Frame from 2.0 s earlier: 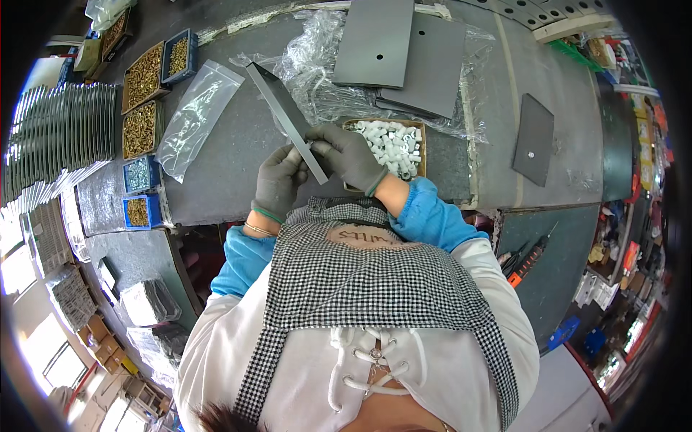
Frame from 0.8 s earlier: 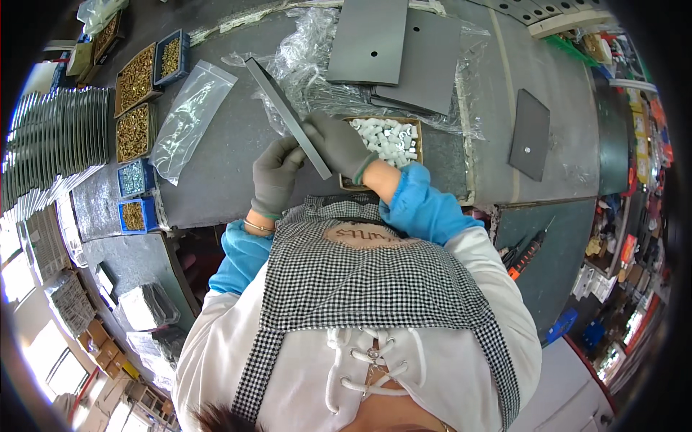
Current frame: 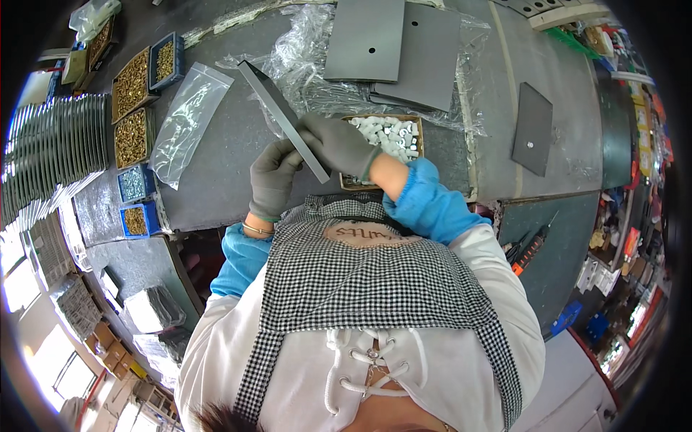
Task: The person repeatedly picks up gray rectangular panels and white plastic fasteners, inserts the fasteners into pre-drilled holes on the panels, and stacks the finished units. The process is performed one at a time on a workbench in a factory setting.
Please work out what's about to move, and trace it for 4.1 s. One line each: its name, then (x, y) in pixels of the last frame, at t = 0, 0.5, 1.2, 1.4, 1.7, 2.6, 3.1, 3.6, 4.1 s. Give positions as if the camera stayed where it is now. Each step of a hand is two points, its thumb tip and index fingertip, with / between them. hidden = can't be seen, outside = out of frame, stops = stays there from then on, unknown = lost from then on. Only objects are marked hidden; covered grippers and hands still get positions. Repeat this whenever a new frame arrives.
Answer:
right hand: (302, 133)/(304, 131) (304, 138)/(304, 131) (303, 126)/(303, 131) (302, 131)/(302, 136) (306, 129)/(305, 132) (305, 142)/(302, 132) (304, 151)/(301, 140) stops

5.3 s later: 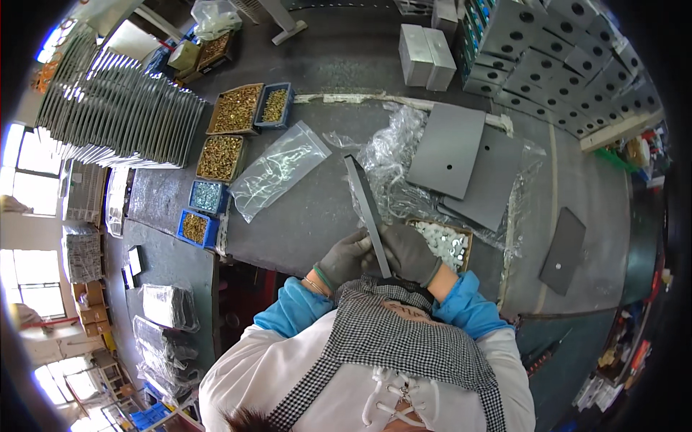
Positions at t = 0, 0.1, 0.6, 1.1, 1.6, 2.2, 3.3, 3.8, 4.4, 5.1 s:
gray rectangular panel: (369, 213) (368, 213) (377, 212) (383, 222) (500, 202) (567, 241) (562, 246) stops
gray rectangular panel: (448, 149) (448, 149) (448, 149) (448, 149) (448, 149) (449, 143) (406, 152) (465, 157) (461, 182) (470, 197)
left hand: (370, 238)/(384, 237) (370, 237)/(382, 235) (379, 240)/(386, 240) (378, 237)/(381, 235) (362, 217)/(368, 210) (425, 194)/(436, 160) (410, 186)/(409, 183) (408, 236)/(414, 224) (408, 224)/(413, 211) (411, 237)/(411, 228)
right hand: (380, 246)/(378, 229) (378, 246)/(375, 227) (383, 226)/(380, 222) (381, 226)/(380, 226) (471, 250)/(486, 223) (550, 253)/(558, 246) (413, 207)/(426, 176) (458, 189)/(452, 191) (451, 227)/(446, 219) (451, 242)/(449, 232)

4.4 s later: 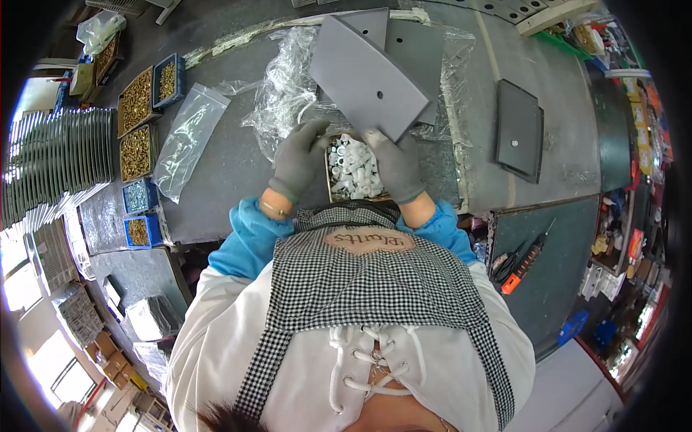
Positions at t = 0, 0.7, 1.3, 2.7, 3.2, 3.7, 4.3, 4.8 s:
gray rectangular panel: (368, 79) (383, 91) (305, 130) (298, 135) (289, 146) stops
white plastic fastener: hidden (328, 154) (313, 148) (298, 158) (290, 173) stops
left hand: (327, 143)/(328, 128) (335, 155)/(332, 146) (321, 176)/(319, 161) (291, 169)/(297, 163) (283, 174)/(288, 175) stops
right hand: (372, 130)/(364, 124) (377, 147)/(372, 137) (340, 166)/(318, 146) (394, 154)/(393, 138) (386, 175)/(383, 164) (380, 181)/(375, 160) (384, 193)/(387, 164) (350, 189)/(349, 166)

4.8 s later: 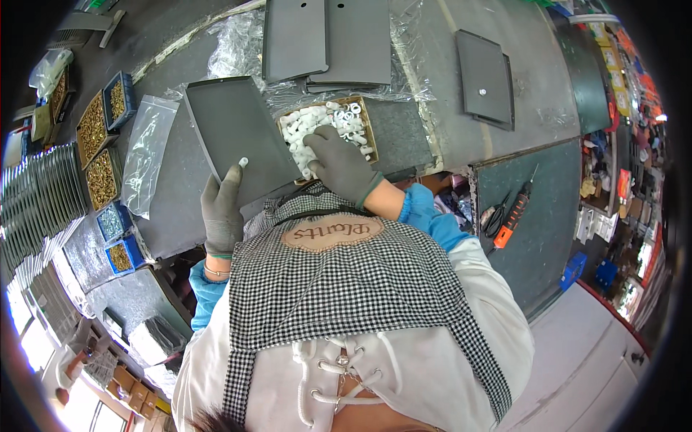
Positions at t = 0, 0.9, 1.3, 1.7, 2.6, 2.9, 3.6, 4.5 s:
white plastic fastener: (243, 162) (248, 162) (251, 161) (248, 160) (259, 157) (257, 158) (258, 157) hidden
left hand: (233, 166)/(242, 163) (244, 168)/(246, 174) (245, 166)/(249, 164) (239, 170)/(249, 157) (250, 165)/(256, 153) (246, 167)/(252, 155) (250, 161)/(259, 153) (251, 167)/(251, 158)
right hand: (314, 167)/(308, 143) (360, 108)/(361, 105) (361, 107)/(357, 100) (360, 113)/(361, 110) (363, 112)/(360, 105) (336, 120)/(337, 109) (265, 158)/(269, 151) (258, 151)/(265, 154)

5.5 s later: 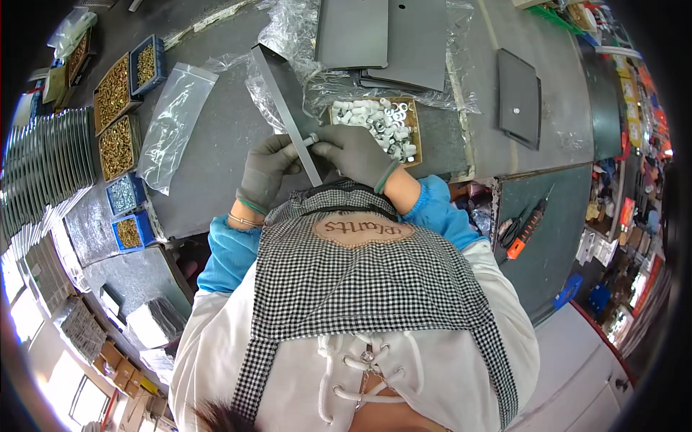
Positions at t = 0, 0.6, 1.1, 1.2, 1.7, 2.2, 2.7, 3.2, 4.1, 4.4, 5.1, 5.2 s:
left hand: (303, 142)/(306, 142) (299, 140)/(306, 146) (303, 141)/(306, 140) (302, 146)/(302, 142) (300, 148)/(302, 138) (297, 142)/(294, 134) (290, 148)/(294, 140) (292, 144)/(297, 143) (295, 146)/(296, 142) (295, 147)/(296, 144) (297, 148)/(300, 146) (297, 147)/(302, 146)
right hand: (319, 148)/(314, 142) (315, 144)/(312, 133) (316, 134)/(315, 136) (315, 130)/(317, 138) (314, 137)/(311, 128) (302, 121)/(300, 124) (297, 138)/(297, 130) (304, 139)/(300, 137) (304, 131)/(302, 126) (299, 133)/(298, 126) (302, 131)/(298, 117) (303, 136)/(300, 119)

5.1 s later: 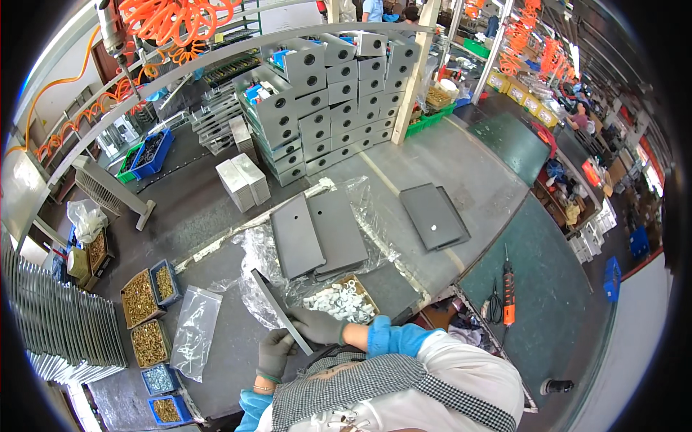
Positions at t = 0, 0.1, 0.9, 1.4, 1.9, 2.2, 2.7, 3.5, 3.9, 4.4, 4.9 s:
gray rectangular panel: (281, 311) (284, 310) (282, 310) (289, 309) (289, 308) (286, 310) (289, 308) (284, 311) (289, 312) (291, 308) (301, 225)
left hand: (292, 336)/(295, 334) (292, 335)/(296, 334) (293, 334)/(295, 333) (299, 333)/(299, 331) (296, 333)/(300, 333) (296, 334)/(300, 335) (297, 332)/(302, 334) (292, 330)/(303, 334) (300, 335)/(300, 334) (294, 332)/(301, 331) (255, 321)/(255, 318)
right hand: (291, 323)/(286, 315) (292, 325)/(287, 316) (293, 324)/(290, 318) (293, 320)/(291, 316) (294, 324)/(290, 314) (297, 332)/(286, 311) (299, 328)/(289, 311) (294, 334)/(285, 308) (292, 323)/(288, 312) (299, 315)/(295, 314) (332, 266)/(325, 242)

